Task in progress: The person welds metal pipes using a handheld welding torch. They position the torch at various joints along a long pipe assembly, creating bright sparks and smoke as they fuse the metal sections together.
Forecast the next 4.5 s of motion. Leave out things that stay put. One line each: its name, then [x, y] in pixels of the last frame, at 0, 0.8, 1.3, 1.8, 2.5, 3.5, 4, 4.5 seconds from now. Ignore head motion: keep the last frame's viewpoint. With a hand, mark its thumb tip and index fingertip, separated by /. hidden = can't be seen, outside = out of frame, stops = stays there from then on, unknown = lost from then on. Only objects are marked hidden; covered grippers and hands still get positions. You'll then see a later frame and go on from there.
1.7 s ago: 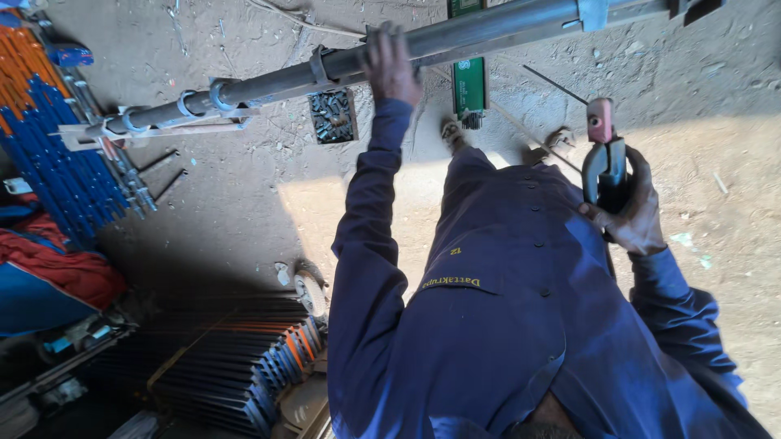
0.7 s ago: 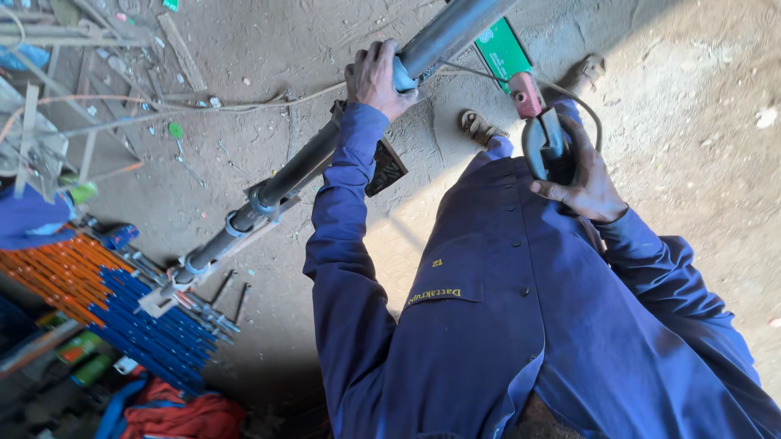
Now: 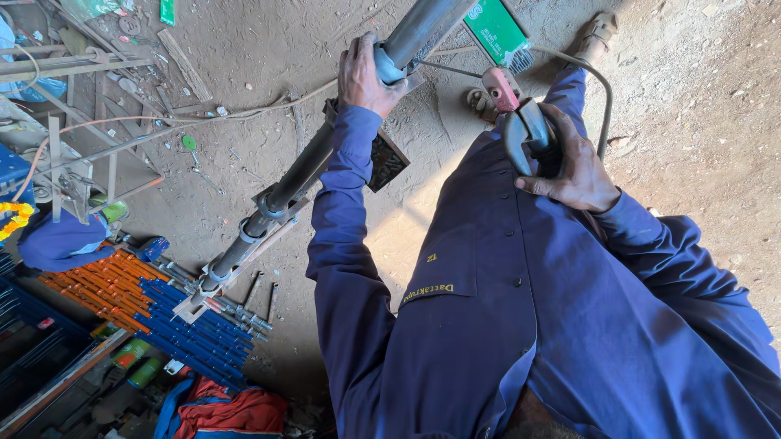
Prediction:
welding electrode holder with red head: [522, 124] [517, 124] [515, 123] [513, 123] [514, 123] [630, 82] outside outside
long steel pipe with collars: [388, 63] [386, 64] [387, 62] [387, 63] [389, 63] [405, 48] [409, 52] [407, 67]
left hand: [403, 77]/[373, 33] [399, 82]/[374, 39] [401, 76]/[375, 38] [400, 76]/[374, 36] [398, 74]/[377, 38] [420, 66]/[391, 20] [359, 149]/[322, 126] [374, 161]/[313, 141]
right hand: [519, 187]/[545, 106] [513, 187]/[539, 105] [513, 185]/[534, 107] [510, 186]/[533, 106] [511, 184]/[534, 105] [590, 152]/[657, 64] [602, 44]/outside outside

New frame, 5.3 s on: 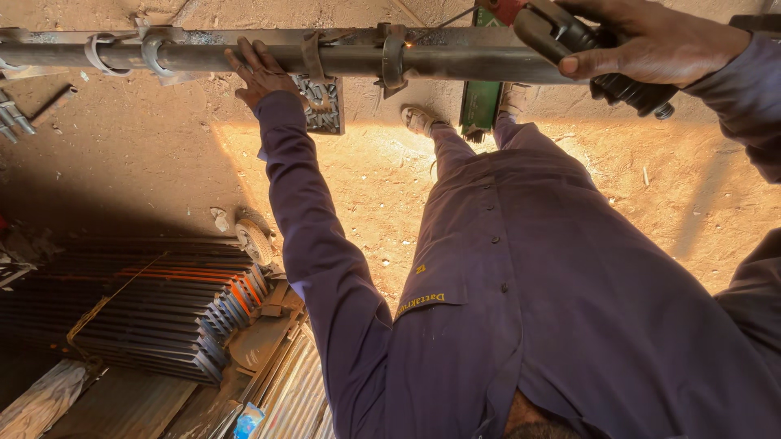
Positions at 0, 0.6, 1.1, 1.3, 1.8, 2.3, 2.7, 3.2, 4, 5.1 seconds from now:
welding electrode holder with red head: [564, 39] [560, 39] [560, 37] [561, 37] [556, 47] [498, 153] [449, 176] [436, 177] stops
long steel pipe with collars: [393, 59] [391, 61] [390, 60] [391, 59] [392, 59] [376, 92] [352, 123] [345, 126] stops
left hand: [310, 104]/[249, 31] [310, 104]/[253, 30] [310, 102]/[254, 31] [308, 102]/[252, 30] [309, 101]/[255, 29] [301, 86]/[259, 20] [292, 62]/[267, 13] [293, 55]/[273, 11] [294, 61]/[269, 12] [296, 69]/[270, 12]
right hand: [565, 70]/[555, 7] [567, 76]/[560, 6] [564, 71]/[582, 58] [560, 73]/[568, 52] [558, 105]/[560, 17] [470, 203]/[530, 139] [413, 215]/[477, 173] [399, 211]/[463, 169] stops

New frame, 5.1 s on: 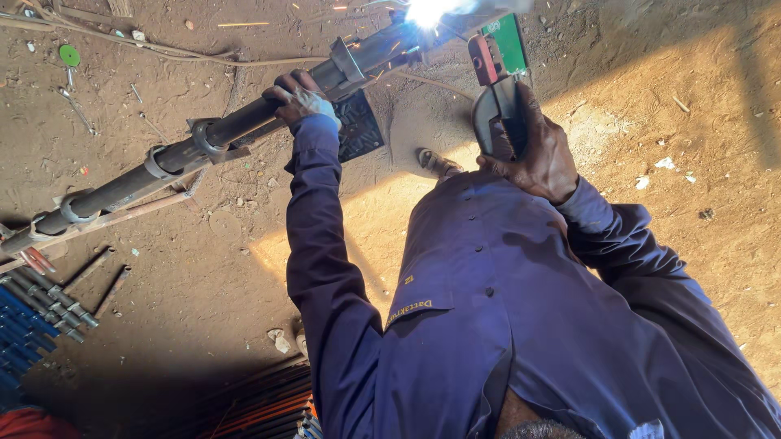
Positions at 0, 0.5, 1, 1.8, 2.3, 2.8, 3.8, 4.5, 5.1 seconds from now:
welding electrode holder with red head: [502, 104] [502, 104] [500, 103] [554, 123] [557, 128] [525, 126] [533, 132] [509, 124] [481, 128]
long steel pipe with collars: [412, 33] [412, 34] [412, 35] [409, 34] [360, 75] [359, 85] stops
small steel lug: hidden hidden hidden hidden hidden hidden [348, 144] [308, 97] [309, 100]
left hand: [324, 114]/[291, 71] [323, 112]/[291, 71] [326, 122]/[293, 80] [371, 75]/[337, 16] [331, 93]/[302, 60] [350, 131]/[356, 119] [361, 131]/[360, 120] [322, 72]/[313, 68] [319, 77]/[310, 72]
right hand: [480, 164]/[526, 79] [480, 165]/[526, 80] [480, 164]/[524, 80] [521, 173]/[578, 109] [530, 176]/[580, 118] [506, 176]/[548, 108] [511, 182]/[554, 118] [495, 185]/[533, 108] [477, 183]/[497, 106]

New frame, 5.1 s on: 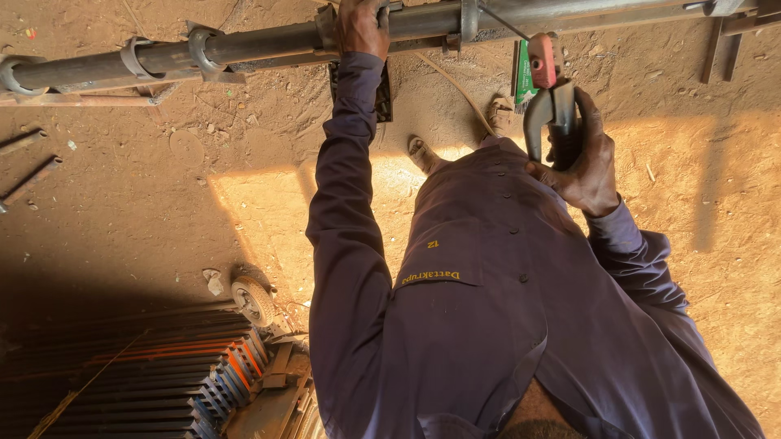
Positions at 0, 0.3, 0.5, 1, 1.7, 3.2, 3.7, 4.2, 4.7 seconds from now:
welding electrode holder with red head: [552, 106] [540, 95] [527, 84] [502, 63] [505, 59] [481, 32] stops
long steel pipe with collars: [442, 19] [442, 19] [442, 19] [446, 8] [447, 9] outside stops
left hand: outside outside [303, 18]/outside [283, 23]/[280, 13] [279, 11]/[274, 5] [429, 205]/[418, 210] [420, 185]/[405, 187] [425, 191]/[411, 193] [426, 192]/[413, 192]
right hand: [524, 163]/[578, 88] [517, 157]/[567, 78] [507, 143]/[552, 58] [496, 127]/[528, 34] [492, 127]/[523, 31] [487, 97]/outside [485, 91]/outside stops

